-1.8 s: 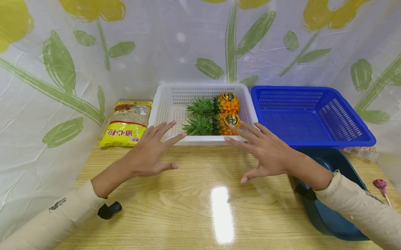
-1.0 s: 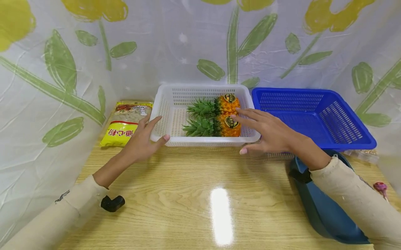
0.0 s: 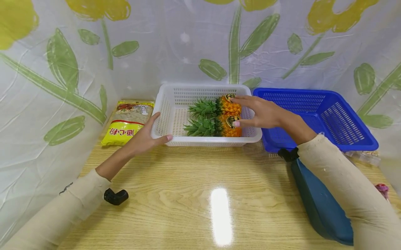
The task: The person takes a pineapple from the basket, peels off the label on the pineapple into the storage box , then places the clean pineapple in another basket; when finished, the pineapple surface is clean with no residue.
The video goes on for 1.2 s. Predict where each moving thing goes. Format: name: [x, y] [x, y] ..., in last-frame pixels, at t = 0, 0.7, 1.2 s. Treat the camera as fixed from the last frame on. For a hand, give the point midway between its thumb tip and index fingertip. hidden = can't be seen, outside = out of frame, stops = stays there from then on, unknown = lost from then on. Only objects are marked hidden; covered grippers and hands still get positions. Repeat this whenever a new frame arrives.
right hand: [227, 111] [221, 99] [222, 95]

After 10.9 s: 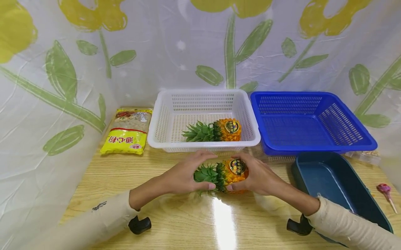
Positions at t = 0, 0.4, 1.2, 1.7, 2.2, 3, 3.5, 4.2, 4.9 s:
round black and gold label: [237, 167] [236, 165] [235, 166] [236, 167] [236, 167] [236, 165] [241, 158] [253, 161] [273, 165]
right hand: [225, 170] [224, 170] [228, 163] [231, 163] [231, 165] [234, 166] [241, 162] [251, 160] [270, 161]

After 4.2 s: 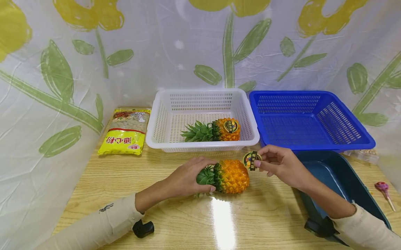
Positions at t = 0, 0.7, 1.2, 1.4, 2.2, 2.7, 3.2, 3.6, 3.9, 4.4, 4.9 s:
round black and gold label: [252, 161] [272, 164] [291, 164] [299, 163] [307, 170] [307, 173] stops
right hand: [250, 160] [269, 161] [288, 160] [296, 160] [304, 166] [302, 168] [298, 168] [298, 166] [301, 163] [300, 161] [286, 161]

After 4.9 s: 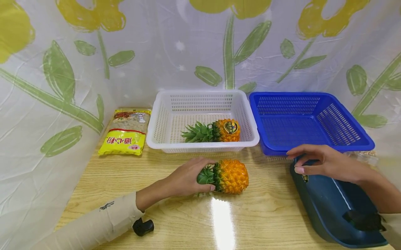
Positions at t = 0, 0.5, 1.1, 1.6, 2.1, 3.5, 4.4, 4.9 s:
small pineapple with green crown: [222, 176] [222, 176] [222, 176] [222, 175] [222, 175] [223, 173] [240, 168] [258, 159]
right hand: [285, 161] [261, 161] [230, 165] [217, 171] [215, 173] [218, 172] [237, 165] [254, 155]

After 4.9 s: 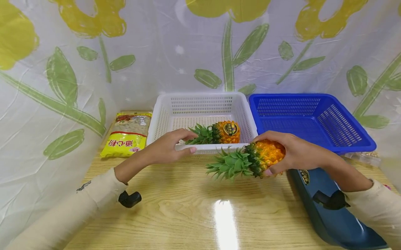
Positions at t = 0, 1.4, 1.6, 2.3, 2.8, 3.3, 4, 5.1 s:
small pineapple with green crown: [257, 160] [283, 122] [285, 120] [289, 115] [296, 112] [303, 114] [296, 118] [293, 119]
left hand: [192, 143] [188, 151] stops
right hand: [253, 156] [277, 119] [279, 117] [285, 113] [294, 110] [300, 111] [290, 116] [292, 114]

